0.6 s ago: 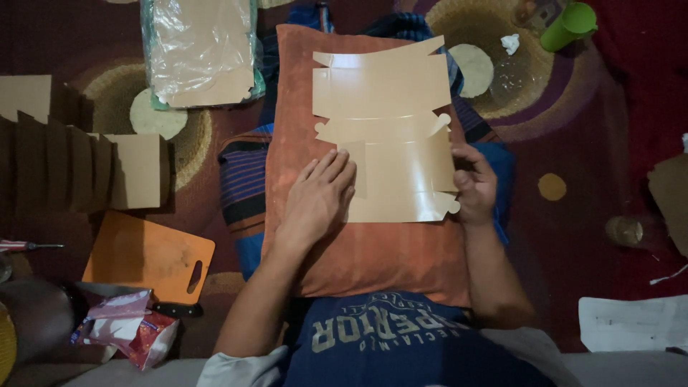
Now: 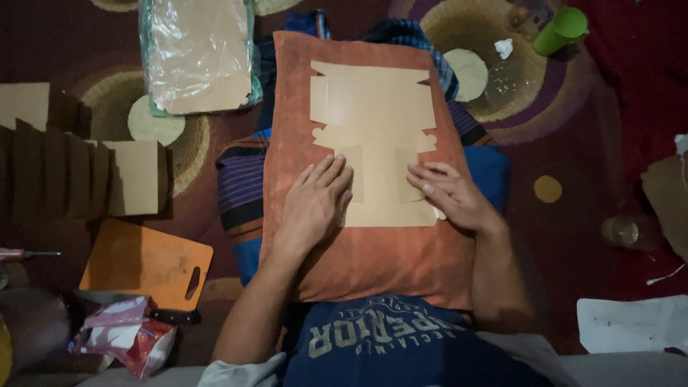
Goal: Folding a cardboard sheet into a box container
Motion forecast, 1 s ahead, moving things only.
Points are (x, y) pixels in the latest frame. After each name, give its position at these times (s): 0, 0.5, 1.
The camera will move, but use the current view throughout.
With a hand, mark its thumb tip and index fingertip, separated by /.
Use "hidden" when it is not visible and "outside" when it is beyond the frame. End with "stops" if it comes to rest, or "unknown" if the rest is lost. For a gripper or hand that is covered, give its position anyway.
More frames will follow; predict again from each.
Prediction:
flat tan cardboard box blank: (374, 144) (374, 149) (387, 127)
left hand: (350, 191)/(351, 169) (346, 197)/(348, 175) (350, 177)/(333, 125)
right hand: (425, 183)/(408, 177) (432, 212)/(424, 215) (453, 198)/(441, 196)

